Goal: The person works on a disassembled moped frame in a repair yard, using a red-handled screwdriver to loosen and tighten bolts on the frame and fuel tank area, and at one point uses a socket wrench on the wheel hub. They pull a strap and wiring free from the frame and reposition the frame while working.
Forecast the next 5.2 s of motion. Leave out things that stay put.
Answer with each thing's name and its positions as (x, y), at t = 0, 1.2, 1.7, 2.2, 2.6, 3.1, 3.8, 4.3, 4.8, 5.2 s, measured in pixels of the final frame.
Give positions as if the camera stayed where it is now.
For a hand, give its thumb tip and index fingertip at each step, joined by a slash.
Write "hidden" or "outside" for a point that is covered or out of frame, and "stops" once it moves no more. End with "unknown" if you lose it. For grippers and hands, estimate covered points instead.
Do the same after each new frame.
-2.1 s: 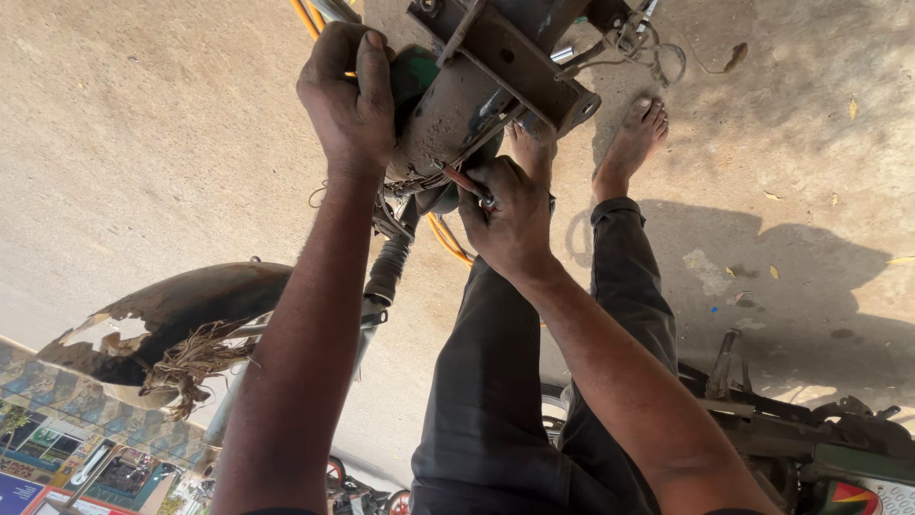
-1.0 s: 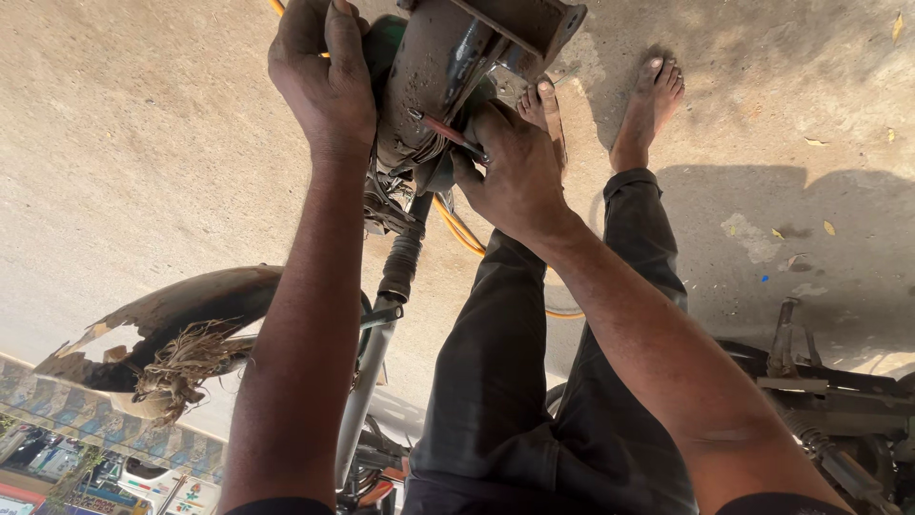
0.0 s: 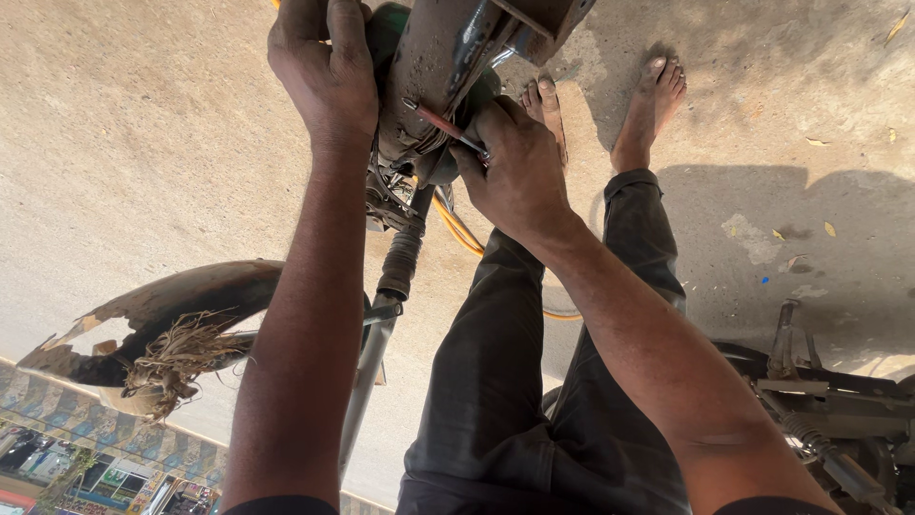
red-handled screwdriver: (463, 139) (491, 157) (592, 253) (598, 255) (565, 278) (468, 368) (287, 482) (302, 480) (316, 478) (482, 358)
stripped moped frame with green fuel tank and fork: (436, 50) hidden (405, 136) (405, 136) (405, 136) (405, 136) (336, 206) (338, 177) (359, 216) (398, 142)
right hand: (457, 148)/(478, 130) (501, 185)/(505, 179) (576, 249)/(587, 251) (583, 266)/(591, 260) (556, 292)/(559, 276) (452, 395)/(446, 368) (323, 498)/(290, 461) (313, 502)/(285, 470) (327, 495)/(295, 461) (459, 376)/(463, 352)

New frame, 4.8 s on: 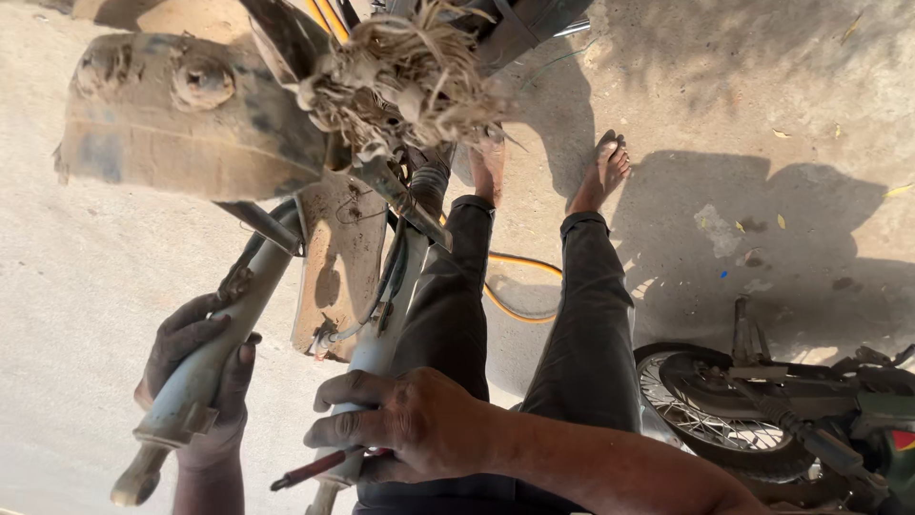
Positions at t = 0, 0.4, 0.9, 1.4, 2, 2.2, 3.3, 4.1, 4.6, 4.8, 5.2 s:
red-handled screwdriver: (332, 461) (524, 311) (586, 276) (613, 265) (589, 263) (582, 265) (599, 257) (636, 241) (531, 175) (487, 169) (454, 161)
stripped moped frame with green fuel tank and fork: (479, 29) (469, 13) outside outside outside outside outside (340, 44) stops
left hand: (245, 338)/(212, 312) (305, 310)/(283, 282) (378, 338)/(325, 324) (393, 298)/(377, 277) (121, 226)/(182, 246) (134, 281)/(208, 295) (220, 257)/(167, 237) (622, 259)/(612, 234) (536, 160)/(537, 161) (494, 155)/(499, 159) (461, 149)/(463, 154)
right hand: (344, 487)/(304, 434) (496, 333)/(500, 305) (568, 286)/(577, 278) (589, 274)/(592, 271) (565, 275)/(573, 275) (556, 275)/(568, 278) (577, 267)/(582, 268) (614, 258)/(623, 235) (533, 198)/(535, 189) (497, 186)/(495, 175) (461, 173)/(457, 165)

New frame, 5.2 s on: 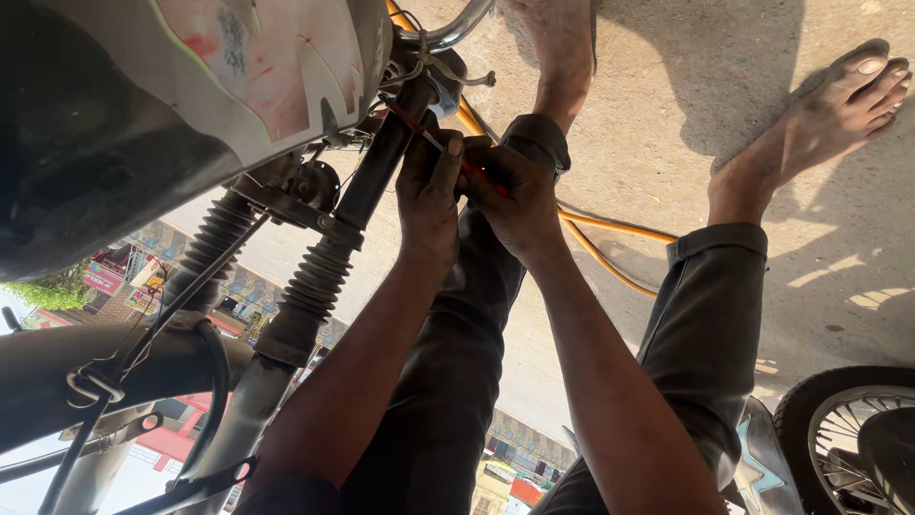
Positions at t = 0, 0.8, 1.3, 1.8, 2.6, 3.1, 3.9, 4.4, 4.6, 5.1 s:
red-handled screwdriver: (455, 156) (459, 126) (480, 140) (444, 115) (441, 124) (440, 133) (437, 127) (463, 145) (465, 139) (436, 137)
left hand: (456, 144)/(467, 144) (471, 123)/(490, 112) (478, 116)/(489, 121) (457, 75)/(479, 132) (460, 96)/(476, 132) (455, 102)/(469, 149) (458, 92)/(466, 147) (453, 120)/(476, 129) (439, 105)/(467, 111) (484, 127)/(494, 129)
right hand: (463, 176)/(464, 159) (498, 129)/(504, 99) (594, 85)/(548, 82) (579, 73)/(545, 62) (531, 97)/(511, 89) (512, 114)/(499, 117) (502, 115)/(500, 113) (506, 95)/(483, 121) (490, 126)/(495, 161) (458, 156)/(465, 169)

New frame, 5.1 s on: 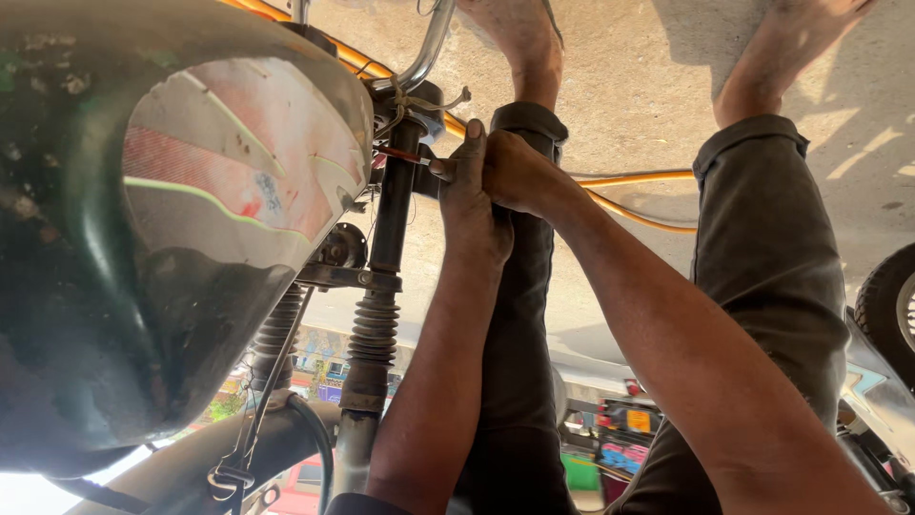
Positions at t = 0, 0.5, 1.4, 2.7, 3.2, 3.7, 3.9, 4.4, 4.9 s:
red-handled screwdriver: (432, 163) (437, 166) (715, 108) hidden hidden hidden hidden hidden hidden
left hand: (473, 140)/(483, 136) (475, 159)/(476, 145) (563, 203)/(552, 178) (156, 484)/(185, 470) (274, 425)/(302, 425) (273, 403)/(285, 386) (285, 416)/(286, 397) (378, 405)/(355, 389) (410, 509)/(418, 506)
right hand: (457, 172)/(467, 181) (455, 171)/(464, 161) (702, 155)/(729, 161) unknown

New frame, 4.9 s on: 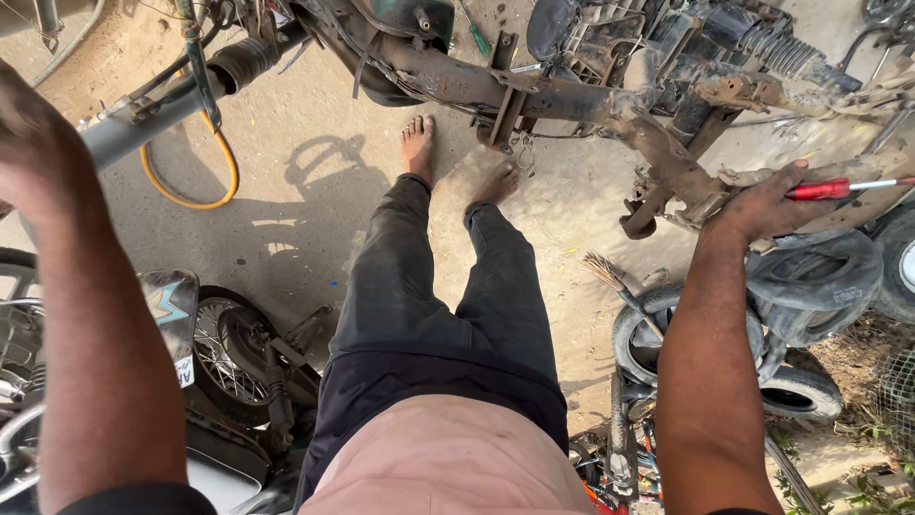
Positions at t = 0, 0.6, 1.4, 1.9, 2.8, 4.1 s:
red-handled screwdriver: (855, 186) (769, 257) (658, 298) (647, 291) (617, 298) (596, 397)
stripped moped frame with green fuel tank and fork: (512, 94) (471, 148) (477, 228) (492, 230) (503, 223) (503, 223)
left hand: (26, 36)/(22, 43) (420, 139)/(419, 140) (444, 220)/(449, 216) (459, 222)/(463, 218) (479, 239)/(469, 236) (417, 336)/(406, 322)
right hand: (803, 167)/(845, 194) (722, 238)/(722, 247) (656, 282)/(645, 278) (637, 274)/(628, 270) (595, 297)/(590, 293) (575, 409)/(577, 402)

